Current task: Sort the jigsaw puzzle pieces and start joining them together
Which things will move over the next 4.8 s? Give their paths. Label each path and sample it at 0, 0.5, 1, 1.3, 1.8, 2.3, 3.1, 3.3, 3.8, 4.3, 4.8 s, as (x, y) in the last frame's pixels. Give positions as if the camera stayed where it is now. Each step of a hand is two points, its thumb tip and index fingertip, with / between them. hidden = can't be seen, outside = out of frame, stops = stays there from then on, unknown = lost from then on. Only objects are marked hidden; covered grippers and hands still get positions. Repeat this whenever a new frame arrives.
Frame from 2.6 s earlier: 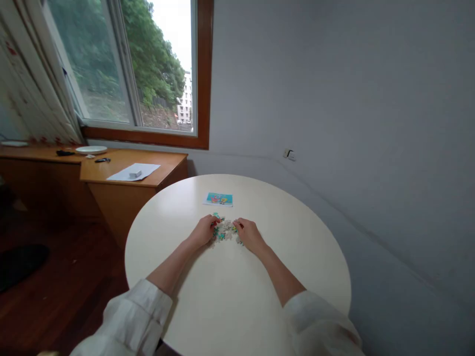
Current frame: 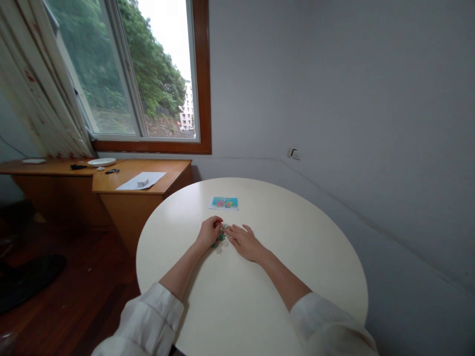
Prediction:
pile of small jigsaw pieces: (223, 236) (228, 236) (230, 236) (232, 237) (230, 237) (235, 239) stops
left hand: (219, 225)/(223, 223) (228, 223)/(228, 222) (230, 227)/(229, 225) (223, 227)/(227, 226) (219, 230)/(224, 229) (227, 235)/(231, 232) (228, 234)/(231, 230) (231, 232)/(231, 231) (231, 230)/(230, 234) (227, 226)/(225, 232) (227, 225)/(223, 234)
right hand: (230, 238)/(222, 232) (236, 228)/(231, 226) (237, 227)/(236, 233) (240, 225)/(239, 234) (231, 239)/(229, 233) (237, 229)/(236, 234) (239, 227)/(235, 229) (236, 230)/(229, 228) (233, 231)/(229, 232) (235, 237)/(235, 230) (239, 232)/(236, 234)

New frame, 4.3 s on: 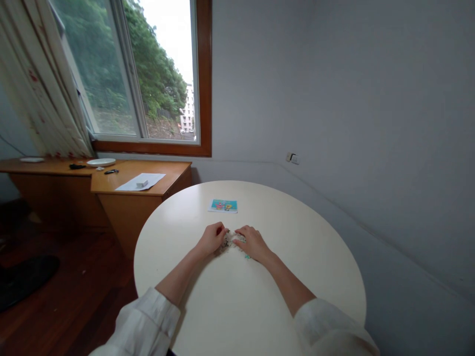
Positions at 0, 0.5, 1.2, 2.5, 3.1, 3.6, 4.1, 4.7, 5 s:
left hand: (227, 229)/(224, 236) (226, 228)/(222, 238) (221, 230)/(218, 234) (222, 229)/(225, 229) (222, 231)/(225, 229) (225, 224)/(225, 224) (223, 219)/(223, 225) (213, 219)/(212, 223) (215, 220)/(215, 224)
right hand: (234, 241)/(234, 234) (238, 235)/(235, 238) (242, 228)/(240, 232) (243, 229)/(239, 231) (243, 235)/(239, 236) (241, 231)/(238, 234) (239, 231)/(237, 234) (224, 253)/(220, 247) (218, 256)/(214, 242)

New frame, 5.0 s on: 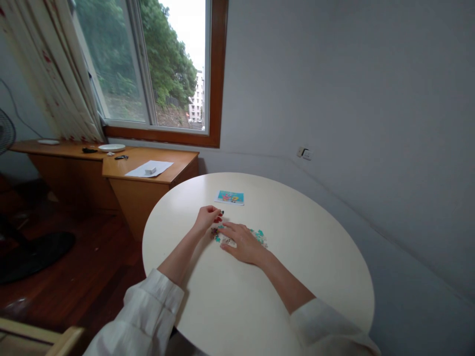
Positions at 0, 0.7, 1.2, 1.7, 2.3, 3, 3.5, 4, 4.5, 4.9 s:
left hand: (221, 210)/(220, 214) (221, 226)/(221, 230) (217, 233)/(216, 230) (217, 227)/(216, 226) (226, 215)/(225, 217) (230, 217)/(226, 217) (224, 214)/(223, 208) (215, 220)/(219, 218) (223, 222)/(222, 222) (224, 235)/(224, 231)
right hand: (222, 246)/(219, 231) (222, 240)/(218, 234) (229, 240)/(226, 238) (222, 244)/(217, 233) (226, 233)/(224, 234) (233, 231)/(224, 224) (234, 231)/(226, 224) (232, 237)/(221, 235) (238, 230)/(229, 224) (234, 233)/(226, 228)

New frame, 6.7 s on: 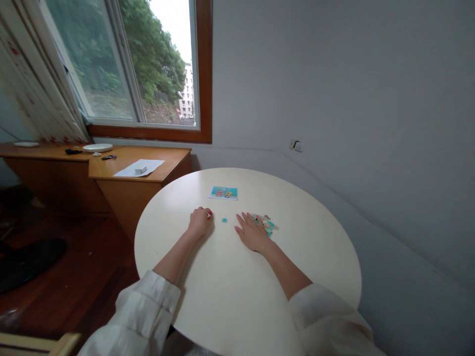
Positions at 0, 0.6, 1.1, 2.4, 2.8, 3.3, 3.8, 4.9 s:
pile of small jigsaw pieces: (262, 224) (269, 232) stops
teal jigsaw piece: (224, 220) (216, 216) (210, 214) (206, 215) stops
green jigsaw piece: hidden hidden (248, 220) (236, 228) (228, 225) (220, 221) (212, 217) (212, 217)
left hand: (209, 217)/(212, 215) (224, 224)/(228, 224) (216, 221)/(218, 220) (227, 239)/(239, 235) (214, 223)/(218, 224) (228, 229)/(236, 223) (229, 236)/(237, 233) (236, 246)/(246, 237)
right hand: (236, 228)/(237, 216) (257, 219)/(252, 219) (252, 225)/(246, 224) (257, 220)/(249, 224) (259, 218)/(251, 221) (244, 225)/(234, 224) (262, 221)/(256, 222) (251, 225)/(248, 224)

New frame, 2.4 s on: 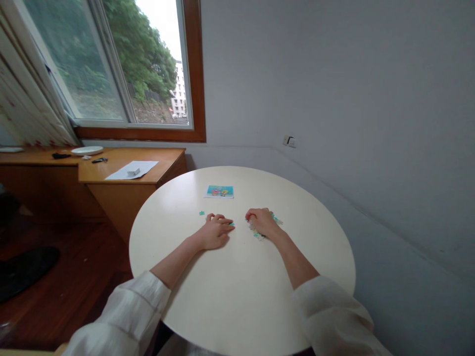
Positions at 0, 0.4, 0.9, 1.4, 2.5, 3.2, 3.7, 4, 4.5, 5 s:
green jigsaw piece: (232, 224) (224, 221) (215, 218) (207, 214) stops
left hand: (223, 236)/(235, 231) (210, 220)/(214, 221) (224, 226)/(232, 220) (225, 233)/(234, 229) (232, 242)/(242, 233) (234, 235)/(238, 231) (230, 226)/(234, 227) (234, 235)/(239, 226) (215, 221)/(215, 224) (217, 219)/(220, 218)
right hand: (253, 215)/(245, 220) (255, 214)/(246, 217) (240, 221)/(230, 220) (257, 216)/(252, 218) (247, 221)/(244, 220) (245, 214)/(238, 213) (247, 220)/(240, 224) (246, 220)/(238, 222) (251, 226)/(251, 226) (245, 220)/(243, 224)

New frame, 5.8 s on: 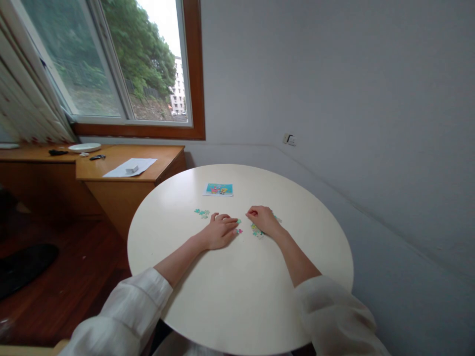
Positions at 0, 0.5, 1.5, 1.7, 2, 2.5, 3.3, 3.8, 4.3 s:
pale green jigsaw piece: (238, 222) (236, 222) (233, 237) stops
left hand: (237, 231)/(242, 229) (235, 232)/(240, 227) (228, 222)/(233, 224) (229, 223)/(233, 224) (232, 227)/(237, 226) (232, 229)/(237, 229) (229, 222)/(233, 223) (233, 231)/(239, 226) unknown
right hand: (247, 214)/(247, 217) (256, 220)/(252, 220) (254, 218)/(255, 227) (247, 221)/(245, 225) (251, 210)/(247, 215) (252, 218)/(251, 218) (249, 216)/(241, 217) (252, 214)/(243, 217) (254, 224)/(254, 225)

